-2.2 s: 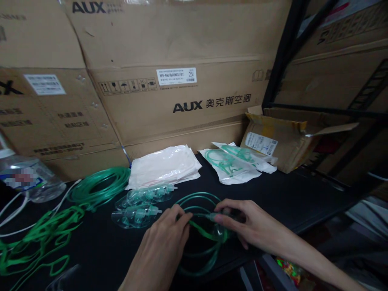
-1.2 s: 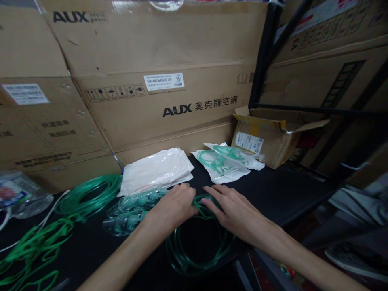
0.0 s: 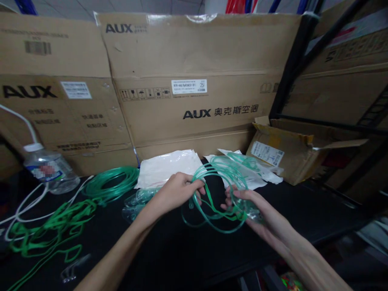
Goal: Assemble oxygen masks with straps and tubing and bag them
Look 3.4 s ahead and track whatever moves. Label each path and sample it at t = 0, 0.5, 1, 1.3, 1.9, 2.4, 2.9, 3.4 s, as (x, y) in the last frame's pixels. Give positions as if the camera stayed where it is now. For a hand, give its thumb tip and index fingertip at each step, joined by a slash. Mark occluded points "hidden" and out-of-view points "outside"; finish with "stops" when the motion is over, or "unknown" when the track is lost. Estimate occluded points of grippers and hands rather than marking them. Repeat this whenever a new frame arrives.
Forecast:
oxygen mask with green strap and coiled tubing: (224, 200) (226, 211) (230, 224) (233, 224) (232, 223) (233, 223) (231, 226) (229, 226)
left hand: (203, 182)/(203, 195) (201, 195)/(203, 192) (207, 199)/(208, 205) (195, 185)/(200, 188) (207, 200)/(206, 205) (211, 206)/(210, 190) (223, 199)/(227, 202) (229, 198)/(226, 205)
right hand: (233, 191)/(228, 190) (238, 201)/(232, 200) (235, 213)/(233, 213) (245, 212)/(237, 209) (238, 213)/(235, 206) (239, 218)/(232, 210) (233, 212)/(229, 204) (230, 206)/(230, 210)

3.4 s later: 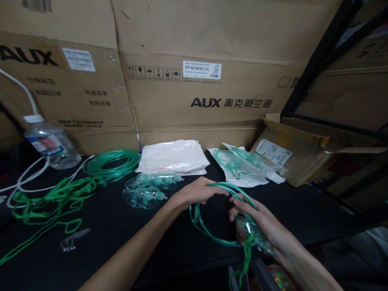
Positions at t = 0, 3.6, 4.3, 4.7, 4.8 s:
oxygen mask with green strap and coiled tubing: (229, 218) (255, 285) (255, 253) (250, 254) (248, 258)
white and clear packaging bag: (172, 155) (224, 197) (235, 195) (224, 194) (221, 195)
left hand: (232, 192)/(228, 198) (219, 224)/(229, 222) (258, 263)/(268, 253) (242, 245)/(250, 239) (235, 235)/(243, 234)
right hand: (233, 200)/(231, 203) (271, 256)/(267, 270) (271, 248)/(260, 234) (264, 244)/(249, 229) (263, 253)/(249, 230)

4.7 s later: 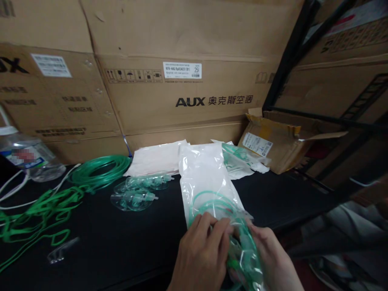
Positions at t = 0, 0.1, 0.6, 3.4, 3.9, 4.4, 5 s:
oxygen mask with green strap and coiled tubing: (233, 238) (230, 242) (223, 238) (199, 211) (237, 178) (268, 151) (248, 138)
white and clear packaging bag: (209, 188) (206, 189) (197, 190) (208, 222) (252, 189) (285, 164) (256, 142)
left hand: (225, 231)/(232, 225) (219, 223)/(227, 222) (226, 228)/(232, 224) (254, 263)/(252, 264) unknown
right hand: (244, 228)/(232, 217) (243, 235)/(232, 217) (228, 226)/(223, 217) unknown

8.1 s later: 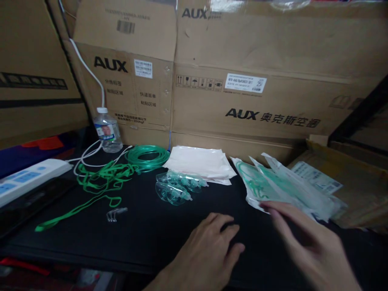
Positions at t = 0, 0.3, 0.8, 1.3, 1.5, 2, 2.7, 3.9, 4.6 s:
clear green oxygen mask: hidden (185, 182) (190, 184) (191, 183) (201, 182) (220, 230) stops
left hand: (242, 245)/(244, 229) (182, 199)/(184, 183) (189, 196)/(190, 174) (187, 196)/(189, 177) (189, 196)/(191, 176) (121, 228)/(124, 200) (124, 226)/(131, 203) (125, 228)/(134, 209) (113, 228)/(119, 211)

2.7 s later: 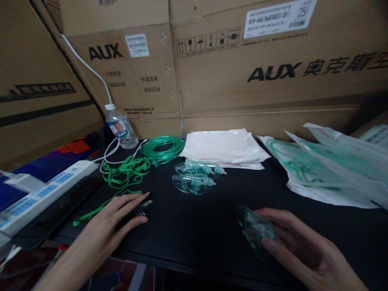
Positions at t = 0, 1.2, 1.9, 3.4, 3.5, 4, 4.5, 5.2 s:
clear green oxygen mask: (257, 231) (255, 229) (256, 229) (231, 245) (231, 245) (237, 248) (239, 252) (235, 245)
small metal nose clip: hidden hidden (142, 211) (201, 229) (206, 232) (218, 243) (219, 246) (215, 238)
left hand: (145, 221)/(150, 196) (147, 221)/(154, 202) (135, 222)/(140, 205) (204, 238)/(210, 219) (209, 242)/(215, 221) (222, 258)/(224, 234) (226, 262)/(225, 236) (216, 247)/(219, 232)
right hand: (258, 238)/(253, 220) (258, 233)/(251, 218) (257, 233)/(249, 218) (229, 258)/(221, 245) (230, 261)/(222, 249) (228, 261)/(224, 254) (231, 269)/(225, 261) (231, 257)/(223, 243)

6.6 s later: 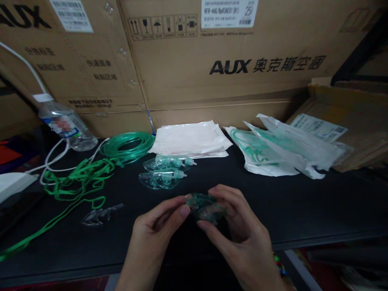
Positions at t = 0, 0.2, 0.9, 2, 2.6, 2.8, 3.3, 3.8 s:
clear green oxygen mask: (205, 209) (201, 214) (203, 213) (201, 217) (201, 217) (202, 216) (202, 216) (210, 220)
small metal nose clip: (192, 206) (192, 212) (196, 210) (197, 213) (197, 215) (198, 215) (198, 214) (202, 218)
left hand: (189, 207)/(190, 199) (192, 210)/(193, 200) (190, 212)/(194, 203) (192, 214)/(193, 205) (191, 212)/(192, 204) (191, 213)/(193, 205) (194, 213)/(195, 207) (192, 217)/(194, 197)
right hand: (202, 221)/(210, 198) (200, 224)/(202, 207) (203, 210)/(202, 212) (200, 220)/(196, 210) (202, 218)/(195, 208) (202, 217)/(196, 206) (203, 222)/(196, 210) (211, 214)/(204, 222)

